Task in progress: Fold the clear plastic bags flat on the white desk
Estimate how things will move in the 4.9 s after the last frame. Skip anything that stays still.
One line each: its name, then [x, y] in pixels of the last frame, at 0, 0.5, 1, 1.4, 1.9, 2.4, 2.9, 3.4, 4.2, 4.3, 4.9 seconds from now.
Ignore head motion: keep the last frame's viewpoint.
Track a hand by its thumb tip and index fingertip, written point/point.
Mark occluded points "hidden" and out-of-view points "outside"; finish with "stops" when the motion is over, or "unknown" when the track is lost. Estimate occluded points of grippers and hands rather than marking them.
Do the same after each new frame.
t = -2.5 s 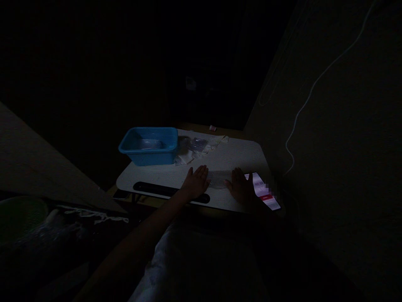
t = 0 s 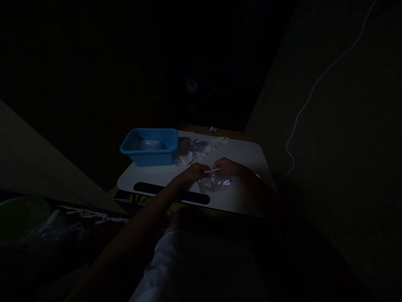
clear plastic bag: [215, 181] [214, 166] [213, 159] [215, 162] [215, 164] [214, 166] [213, 169] [212, 171] [209, 175] stops
left hand: [210, 176]/[208, 177] [213, 165]/[212, 168] [210, 162]/[209, 164] [209, 165]/[208, 165] [206, 169]/[204, 170] [206, 167]/[207, 167] [203, 169]/[207, 169] [205, 169]/[210, 167] [205, 178]/[205, 168] [204, 177]/[206, 168] [203, 180]/[205, 170]
right hand: [217, 175]/[213, 173] [216, 169]/[216, 165] [216, 168]/[214, 165] [218, 169]/[221, 171] [219, 170]/[221, 171] [219, 170]/[221, 172] [221, 171]/[219, 171] [224, 176]/[215, 175] [211, 181]/[212, 171] [211, 179]/[212, 168] [201, 181]/[204, 171]

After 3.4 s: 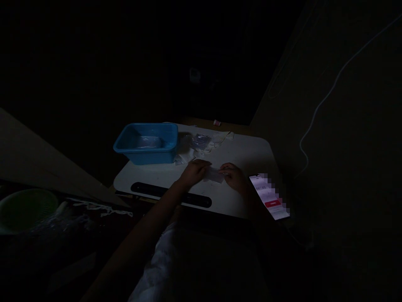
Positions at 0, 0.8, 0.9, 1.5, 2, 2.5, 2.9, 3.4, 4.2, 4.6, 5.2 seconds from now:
left hand: [206, 168]/[212, 165] [206, 177]/[207, 166] [206, 176]/[208, 166] [204, 180]/[207, 168] stops
right hand: [227, 176]/[217, 174] [213, 181]/[214, 169] [213, 179]/[215, 167] [202, 181]/[206, 169] [204, 181]/[208, 169] [220, 177]/[225, 166] [203, 182]/[207, 170] [219, 179]/[223, 169] [207, 181]/[210, 169] [222, 176]/[227, 167] [208, 181]/[211, 170]

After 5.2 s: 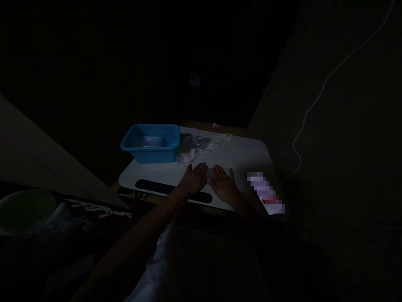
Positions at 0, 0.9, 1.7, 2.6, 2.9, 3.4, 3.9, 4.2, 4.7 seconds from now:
clear plastic bag: [210, 174] [210, 174] [210, 174] [215, 176] [216, 176] [214, 177] [217, 178] stops
left hand: [205, 178]/[207, 168] [205, 177]/[207, 168] [205, 178]/[208, 167] [207, 178]/[209, 167] [207, 178]/[210, 165] [206, 170]/[208, 169] [209, 181]/[211, 180] [210, 180]/[213, 174] [210, 184]/[213, 172]
right hand: [209, 179]/[212, 169] [211, 178]/[214, 168] [208, 179]/[212, 168] [217, 173]/[216, 172] [218, 172]/[216, 172] [219, 170]/[216, 171] [225, 179]/[220, 179] [225, 185]/[218, 180] [211, 186]/[211, 174]

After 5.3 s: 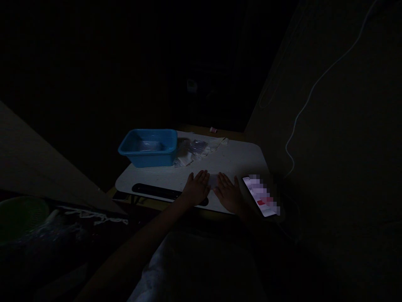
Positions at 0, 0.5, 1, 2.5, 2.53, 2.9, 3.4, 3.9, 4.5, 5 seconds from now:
right hand: [214, 188]/[215, 177] [215, 185]/[216, 173] [214, 186]/[217, 175] [212, 186]/[217, 175] [212, 186]/[217, 175] [208, 189]/[208, 178] [220, 185]/[223, 175] [212, 190]/[212, 178] [212, 187]/[212, 176] [223, 190]/[218, 179]

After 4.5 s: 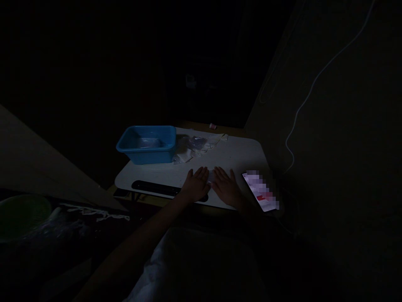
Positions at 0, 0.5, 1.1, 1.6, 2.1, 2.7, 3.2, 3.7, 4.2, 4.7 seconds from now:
left hand: [209, 184]/[209, 172] [209, 184]/[210, 172] [210, 187]/[209, 172] [202, 174]/[204, 174] [202, 175]/[204, 167] [207, 182]/[208, 171] stops
right hand: [212, 183]/[211, 172] [222, 186]/[217, 175] [222, 180]/[218, 180] [219, 171]/[215, 169] [218, 171]/[214, 167] [208, 181]/[206, 171] [215, 180]/[216, 171] [206, 181]/[205, 171] [218, 177]/[220, 168] [208, 182]/[207, 171]

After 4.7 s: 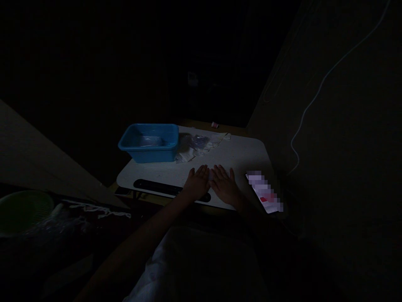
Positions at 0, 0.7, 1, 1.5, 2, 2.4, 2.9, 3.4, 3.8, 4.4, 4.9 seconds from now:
left hand: [209, 182]/[210, 170] [210, 180]/[209, 170] [210, 180]/[209, 170] [210, 181]/[209, 170] [209, 178]/[210, 166] [204, 174]/[205, 176] [201, 171]/[203, 173] stops
right hand: [210, 182]/[210, 171] [218, 175]/[216, 164] [214, 173]/[215, 166] unknown

